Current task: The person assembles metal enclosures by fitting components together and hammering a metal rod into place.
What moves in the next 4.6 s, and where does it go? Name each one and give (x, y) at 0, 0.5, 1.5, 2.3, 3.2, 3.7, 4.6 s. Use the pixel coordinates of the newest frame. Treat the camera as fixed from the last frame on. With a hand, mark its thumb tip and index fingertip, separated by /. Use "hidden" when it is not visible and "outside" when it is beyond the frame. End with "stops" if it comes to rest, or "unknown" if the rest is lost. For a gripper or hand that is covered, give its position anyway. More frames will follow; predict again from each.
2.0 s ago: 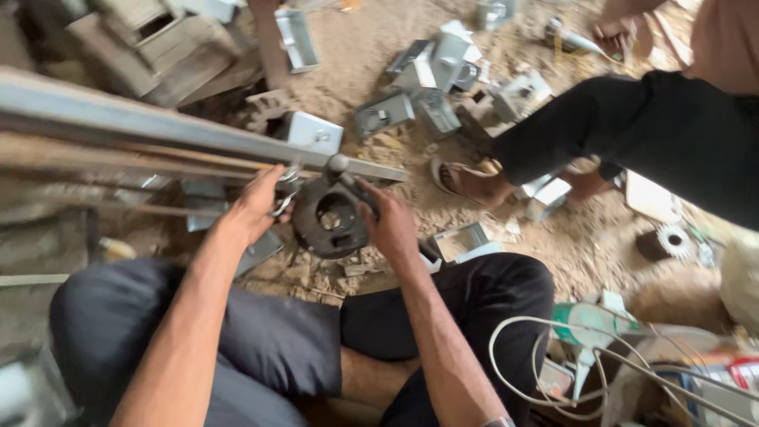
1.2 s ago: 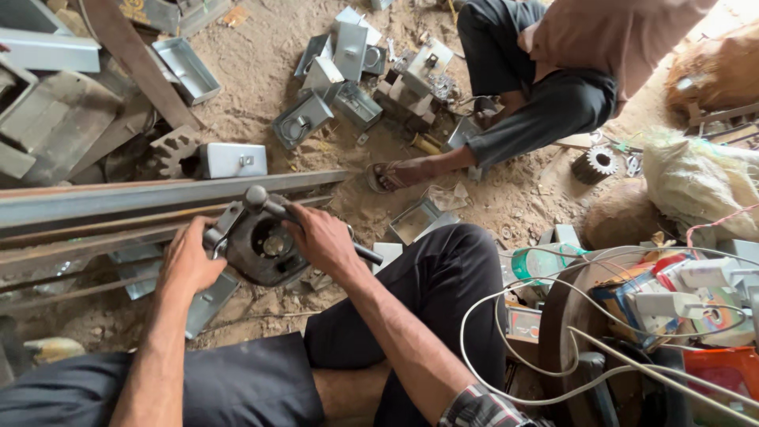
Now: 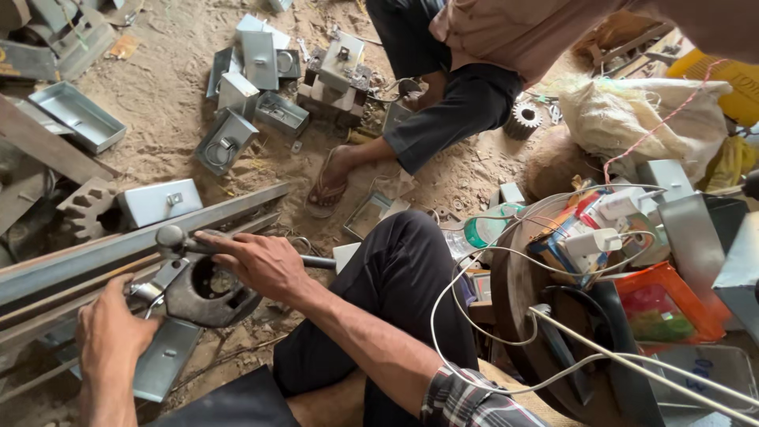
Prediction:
metal hammer: (231, 249) (227, 245) (208, 269) (220, 267) (222, 253) (238, 242) (225, 263)
metal ring with flat strap: (152, 291) (142, 292) (165, 284) (164, 285) (155, 282) (159, 279) (168, 288)
left hand: (160, 316)/(130, 278) (155, 311)/(131, 283) (143, 298)/(124, 273) (154, 303)/(137, 285) (157, 303)/(131, 275) (166, 304)/(142, 272) (144, 302)/(130, 280)
right hand: (216, 258)/(197, 228) (214, 262)/(198, 234) (203, 280)/(171, 256) (211, 275)/(181, 251) (216, 264)/(190, 235) (226, 251)/(203, 221) (214, 271)/(185, 245)

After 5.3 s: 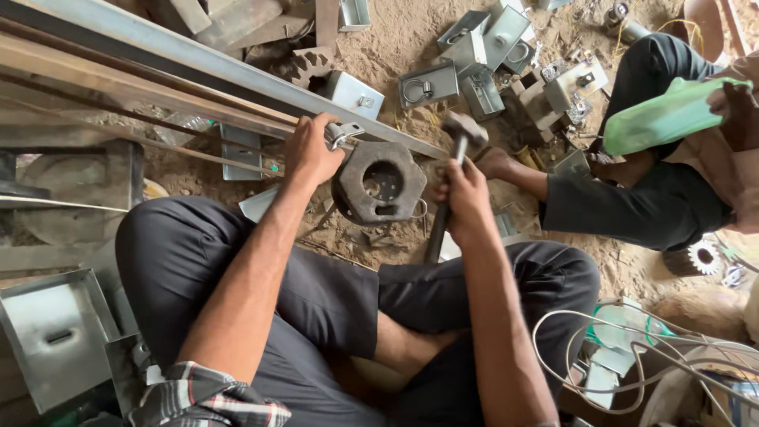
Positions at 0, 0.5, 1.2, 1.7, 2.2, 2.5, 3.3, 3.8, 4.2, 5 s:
metal hammer: (452, 180) (457, 219) (481, 207) (478, 205) (456, 218) (441, 216) (411, 173) (419, 170) (426, 173) (427, 170)
metal ring with flat strap: (337, 134) (338, 135) (345, 115) (349, 117) (349, 121) (350, 122) (341, 153) (346, 151) (348, 157) (345, 158)
left hand: (339, 153)/(335, 121) (337, 153)/(333, 123) (339, 121)/(332, 117) (350, 120)/(339, 126) (348, 122)/(340, 133) (346, 124)/(335, 130) (320, 164)/(328, 138) (323, 154)/(329, 142) (325, 155)/(325, 154) (322, 157)/(322, 154)
right hand: (453, 164)/(448, 162) (451, 204)/(451, 203) (472, 195)/(470, 183) (466, 203)/(477, 184) (449, 206)/(460, 184) (439, 203)/(456, 184) (409, 190)/(420, 146) (414, 177)/(420, 147) (421, 177)/(421, 142) (417, 173)/(423, 141)

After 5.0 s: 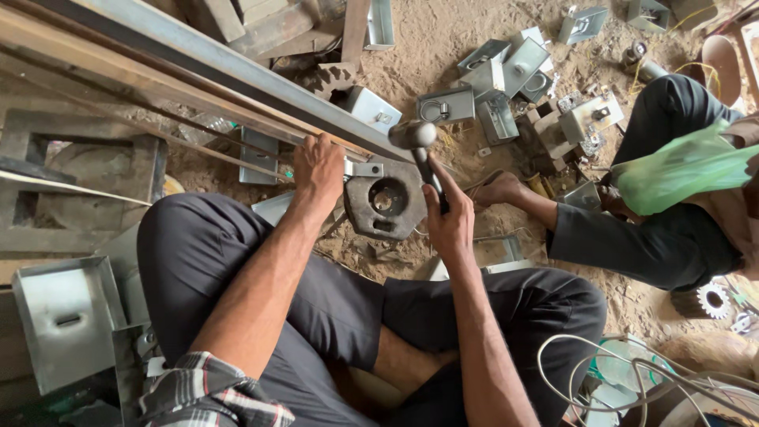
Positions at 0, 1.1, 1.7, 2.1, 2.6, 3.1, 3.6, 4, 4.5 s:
metal hammer: (433, 185) (412, 196) (413, 193) (419, 186) (433, 181) (430, 181) (426, 195) (416, 196) (420, 202)
metal ring with flat strap: (353, 168) (345, 165) (343, 160) (350, 145) (365, 151) (356, 167) (355, 158) (350, 160) (350, 154)
left hand: (331, 166)/(332, 163) (325, 162)/(329, 159) (320, 168)/(326, 152) (357, 152)/(339, 133) (359, 136)/(357, 138) (340, 142)/(331, 143) (344, 134)/(331, 133) (344, 137)/(327, 133) (341, 129)/(327, 128)
right hand: (423, 188)/(432, 158) (403, 199)/(402, 168) (406, 199)/(406, 167) (412, 192)/(419, 161) (429, 185)/(440, 161) (425, 183)/(433, 157) (418, 194)/(422, 164) (408, 198)/(411, 167) (411, 204)/(411, 173)

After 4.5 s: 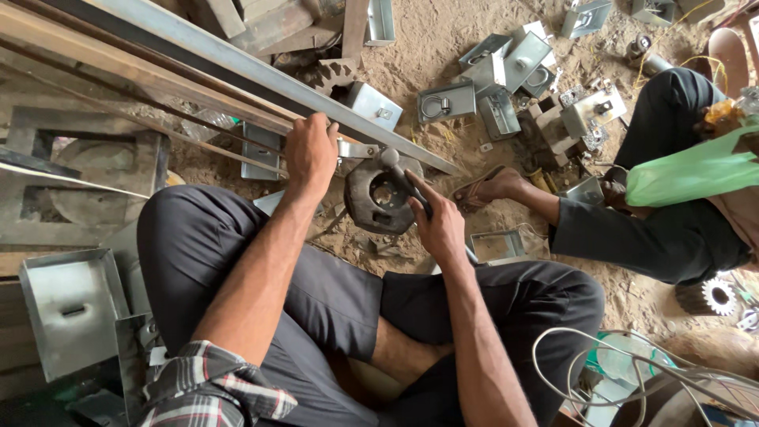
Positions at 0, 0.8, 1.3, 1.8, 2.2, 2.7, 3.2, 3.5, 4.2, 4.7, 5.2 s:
metal hammer: (417, 197) (425, 181) (424, 179) (450, 198) (417, 238) (435, 231) (436, 222) (446, 214) (434, 196) (435, 190) (413, 190)
metal ring with flat strap: (347, 149) (349, 155) (349, 155) (346, 135) (334, 119) (374, 145) (360, 172) (367, 171) (387, 183) stops
left hand: (337, 124)/(324, 124) (341, 129)/(329, 129) (340, 129)/(329, 131) (330, 116)/(325, 124) (338, 117)/(323, 108) (365, 152)/(371, 125) (365, 176)/(350, 164) (370, 184)/(357, 155) (380, 196)/(372, 175) (359, 193)/(357, 190) (382, 192)/(366, 164)
right hand: (408, 199)/(408, 168) (418, 185)/(424, 155) (415, 185)/(419, 153) (452, 189)/(442, 185) (424, 232)/(427, 229) (435, 214)/(432, 218) (442, 206)/(432, 207) (449, 197)/(437, 204) (424, 201)/(443, 166) (425, 201)/(443, 164) (408, 209)/(422, 168)

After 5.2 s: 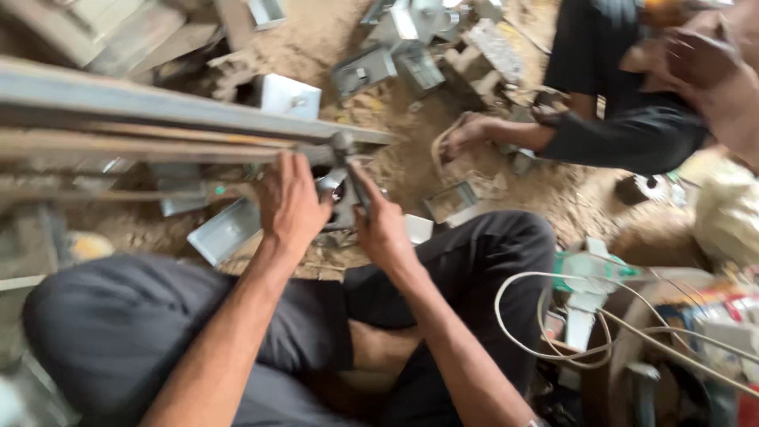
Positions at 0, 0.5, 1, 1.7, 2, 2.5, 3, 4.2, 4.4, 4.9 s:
metal hammer: (356, 186) (364, 191) (382, 151) (361, 193) (378, 205) (391, 218) (390, 223) (384, 227) (381, 200) (349, 218)
left hand: (326, 193)/(301, 168) (315, 170)/(299, 142) (314, 169)/(298, 141) (311, 172)/(297, 145) (314, 172)/(293, 146) (310, 175)/(296, 148) (312, 181)/(292, 151) (315, 179)/(294, 150) (311, 177)/(294, 150) (310, 173)/(300, 154)
right hand: (356, 207)/(358, 161) (356, 203)/(366, 160) (379, 174)/(375, 181) (359, 178)/(361, 186) (386, 184)/(373, 200) (392, 202)/(398, 208) (396, 203)/(400, 208) (382, 201)/(388, 198) (374, 208)/(398, 166) (354, 232)/(354, 191)

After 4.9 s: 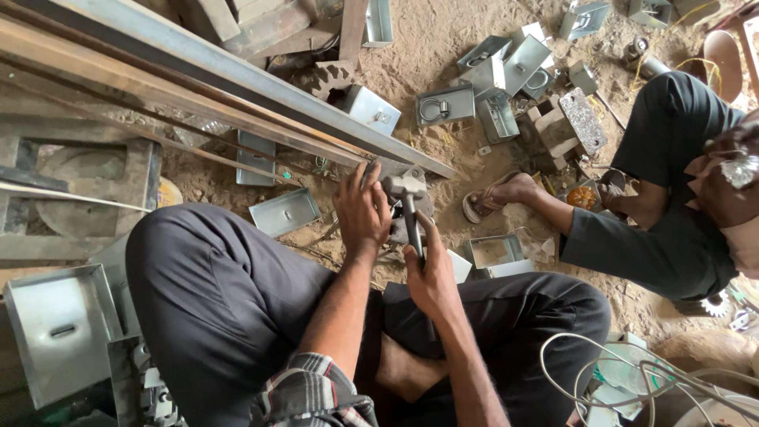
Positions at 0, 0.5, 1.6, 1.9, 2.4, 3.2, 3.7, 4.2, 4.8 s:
left hand: (380, 184)/(374, 164) (385, 183)/(373, 168) (385, 184)/(374, 168) (385, 184)/(374, 168) (384, 184)/(373, 168) (367, 178)/(365, 164) (366, 175)/(364, 161) (384, 183)/(374, 167) (382, 186)/(373, 171)
right hand: (409, 250)/(421, 211) (469, 312)/(468, 256) (451, 338)/(445, 287) (449, 330)/(442, 284) (448, 330)/(443, 280) (434, 325)/(444, 282) (431, 320)/(437, 277) (453, 327)/(442, 284) (442, 230)/(434, 226)

